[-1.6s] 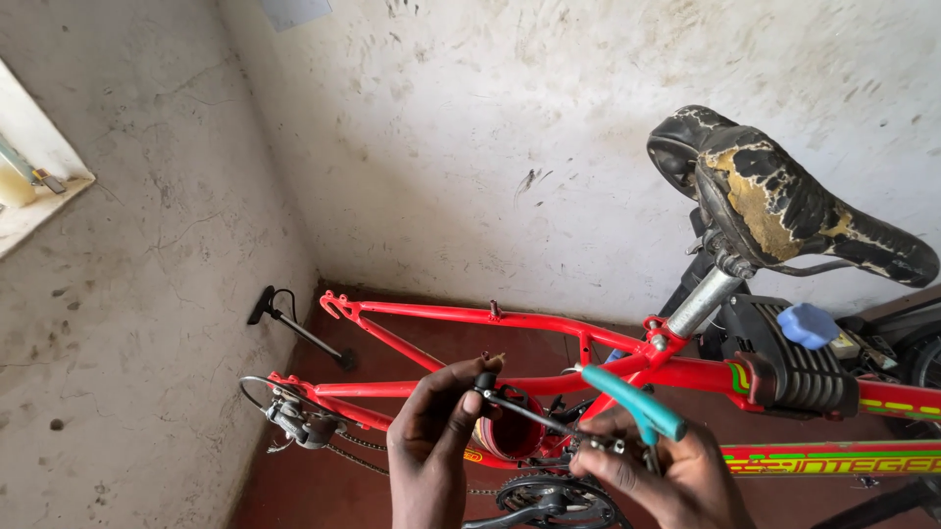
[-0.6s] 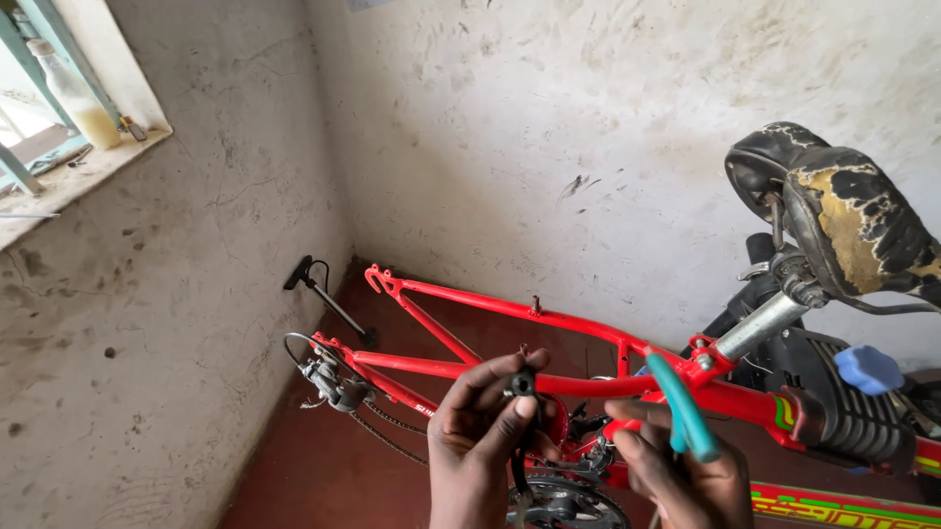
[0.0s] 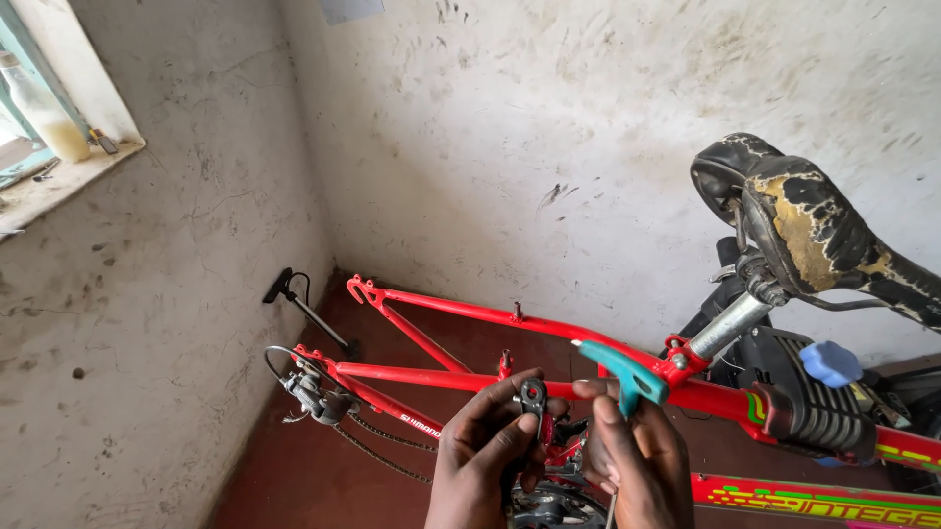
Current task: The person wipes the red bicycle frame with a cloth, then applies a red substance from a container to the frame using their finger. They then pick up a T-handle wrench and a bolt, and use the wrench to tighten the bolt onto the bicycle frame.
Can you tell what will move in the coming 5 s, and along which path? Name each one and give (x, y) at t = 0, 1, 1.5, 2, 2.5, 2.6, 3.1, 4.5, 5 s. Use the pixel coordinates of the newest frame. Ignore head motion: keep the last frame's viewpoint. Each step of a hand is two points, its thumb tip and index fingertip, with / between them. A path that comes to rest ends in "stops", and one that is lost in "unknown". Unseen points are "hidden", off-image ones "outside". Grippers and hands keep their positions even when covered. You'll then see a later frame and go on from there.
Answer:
teal T-handle hex wrench: (626, 372) (630, 412) (623, 407) (633, 392) (611, 382) (608, 381) (600, 379) (534, 326) (543, 332)
black V-brake arm: (529, 432) (542, 440) (557, 443) (580, 437) (566, 427) (562, 426) (570, 420) (511, 379) (519, 382)
left hand: (533, 420)/(537, 371) (526, 401)/(545, 377) (551, 410)/(555, 364) (552, 407)/(548, 410) (533, 391)/(547, 415) (529, 392)/(543, 410) (549, 412)/(544, 410) (487, 333)/(484, 372) (501, 348)/(502, 368)
right hand: (599, 404)/(573, 389) (593, 447)/(581, 442) (579, 417)/(560, 396) (592, 401)/(584, 410) (577, 397)/(573, 415) (573, 397)/(591, 432) (575, 395)/(556, 381) (509, 343)/(543, 388) (518, 351)/(548, 394)

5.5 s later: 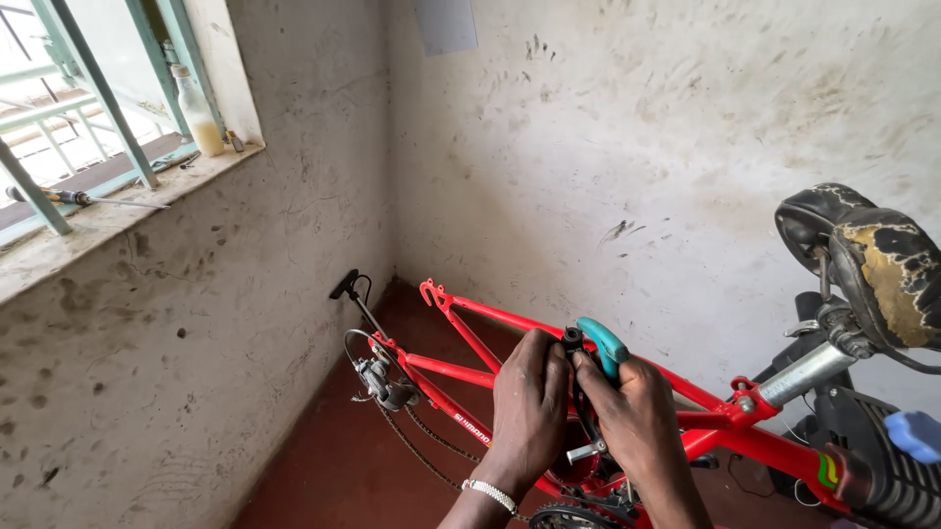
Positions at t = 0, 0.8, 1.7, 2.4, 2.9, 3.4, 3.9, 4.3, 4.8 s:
teal T-handle hex wrench: (604, 342) (628, 353) (617, 369) (635, 367) (636, 366) (638, 374) (620, 417) (632, 413) (746, 416)
black V-brake arm: (578, 389) (598, 403) (599, 430) (605, 417) (606, 419) (610, 419) (591, 466) (591, 452) (550, 398)
left hand: (557, 350)/(550, 378) (576, 356)/(571, 380) (583, 364)/(596, 370) (585, 371)/(584, 389) (584, 376)/(589, 377) (577, 370)/(609, 377) (568, 404)/(584, 430) (582, 415)/(582, 385) (579, 358)/(570, 358)
right hand: (578, 359)/(607, 404) (597, 368)/(585, 344) (586, 386)/(578, 395) (602, 382)/(591, 384) (606, 383)/(617, 410) (608, 387)/(601, 416) (583, 425)/(562, 416) (591, 419)/(573, 409) (707, 425)/(688, 444)

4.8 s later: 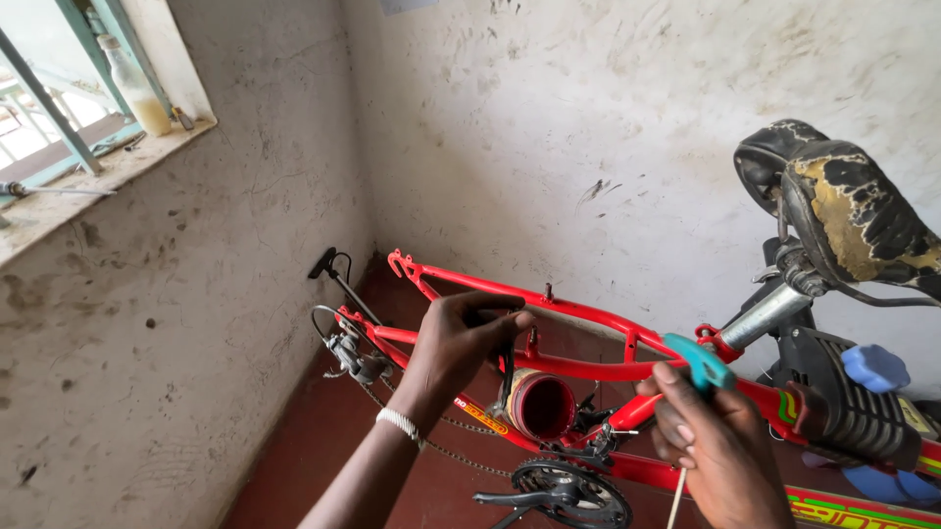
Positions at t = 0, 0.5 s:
teal T-handle hex wrench: (698, 363) (747, 401)
black V-brake arm: (507, 360) (529, 364)
left hand: (533, 319)/(527, 319) (557, 317)/(549, 335)
right hand: (662, 374)/(645, 394) (710, 406)/(685, 424)

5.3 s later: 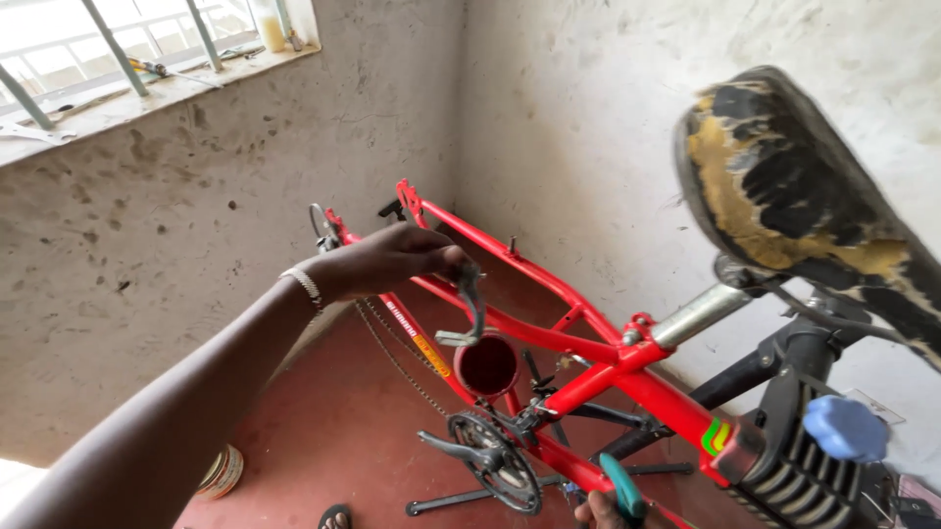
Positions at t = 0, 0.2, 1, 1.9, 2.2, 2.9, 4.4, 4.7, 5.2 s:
teal T-handle hex wrench: hidden (589, 441) (563, 287) (511, 328) (548, 331) (557, 238) (584, 178) (582, 180) (548, 174)
black V-brake arm: (473, 303) (471, 302) (482, 275) (457, 295) (473, 298) (486, 234) (536, 217) (535, 220) (521, 220)
left hand: (461, 256)/(472, 278) (455, 248)/(478, 292) (448, 257)/(431, 294) (437, 247)/(458, 254) (448, 279)/(466, 269) (452, 239)/(471, 215) (497, 233)/(506, 215) (497, 235)/(504, 217) (492, 234)/(497, 221)

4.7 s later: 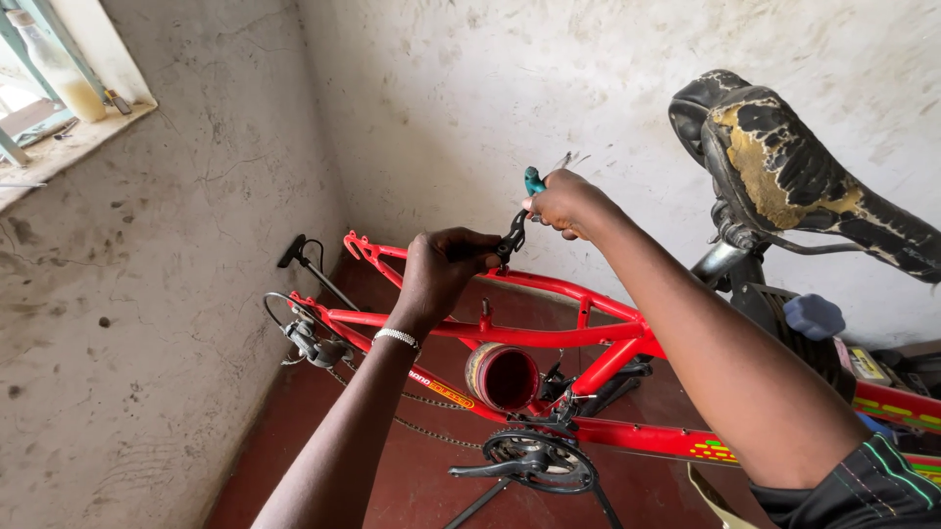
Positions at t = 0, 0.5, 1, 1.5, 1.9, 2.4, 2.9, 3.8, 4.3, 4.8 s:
teal T-handle hex wrench: (534, 182) (502, 185) (482, 182) (472, 196) (465, 198) (447, 206) (454, 203) (465, 200) (436, 215) (467, 205)
black V-brake arm: (515, 232) (503, 237) (495, 233) (490, 242) (488, 244) (486, 245) (483, 243) (488, 243) (481, 255) (487, 246)
left hand: (499, 260)/(499, 241) (496, 260)/(494, 247) (501, 256)/(490, 253) (502, 260)/(488, 261) (503, 259)/(479, 249) (502, 261)/(483, 262) (500, 254)/(498, 282) (502, 256)/(500, 278) stops
right hand: (528, 199)/(530, 213) (495, 204)/(500, 208) (474, 204)/(479, 204) (467, 218)/(471, 216) (460, 221)/(463, 220) (443, 230)/(446, 229) (449, 227)/(453, 227) (458, 223)/(462, 221) (423, 245)/(426, 245) (453, 233)/(478, 237)

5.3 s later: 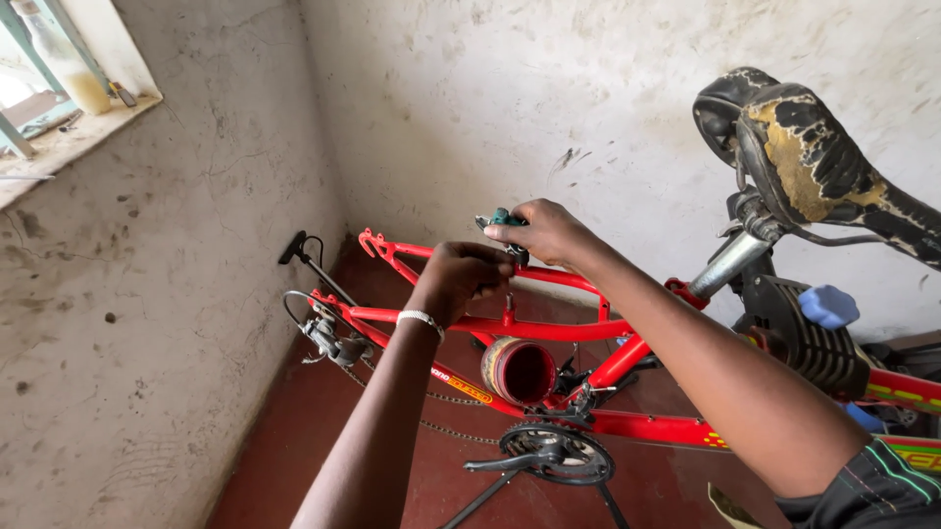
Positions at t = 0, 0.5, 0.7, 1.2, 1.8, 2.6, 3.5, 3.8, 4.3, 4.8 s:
teal T-handle hex wrench: (504, 219) (502, 220) (506, 220) (509, 228) (516, 219) (511, 230) (507, 212) (522, 227) (554, 248) (554, 246)
black V-brake arm: (513, 248) (513, 253) (513, 256) (516, 264) (519, 255) (515, 263) (513, 249) (526, 249) (529, 263) (529, 262)
left hand: (510, 269)/(508, 258) (520, 269)/(514, 262) (516, 270)/(512, 265) (509, 260)/(511, 266) (517, 251)/(519, 256) (519, 250)/(514, 262) (510, 246)/(507, 259) (529, 258)/(515, 247) (512, 257)/(525, 245) (513, 259)/(527, 244)
right hand: (488, 233)/(509, 243) (492, 228)/(510, 242) (494, 229)/(514, 245) (496, 238)/(514, 249) (504, 231)/(515, 242) (513, 240)/(523, 244) (508, 232)/(514, 235) (536, 233)/(533, 238) (558, 266)/(587, 269) (558, 268)/(581, 274)

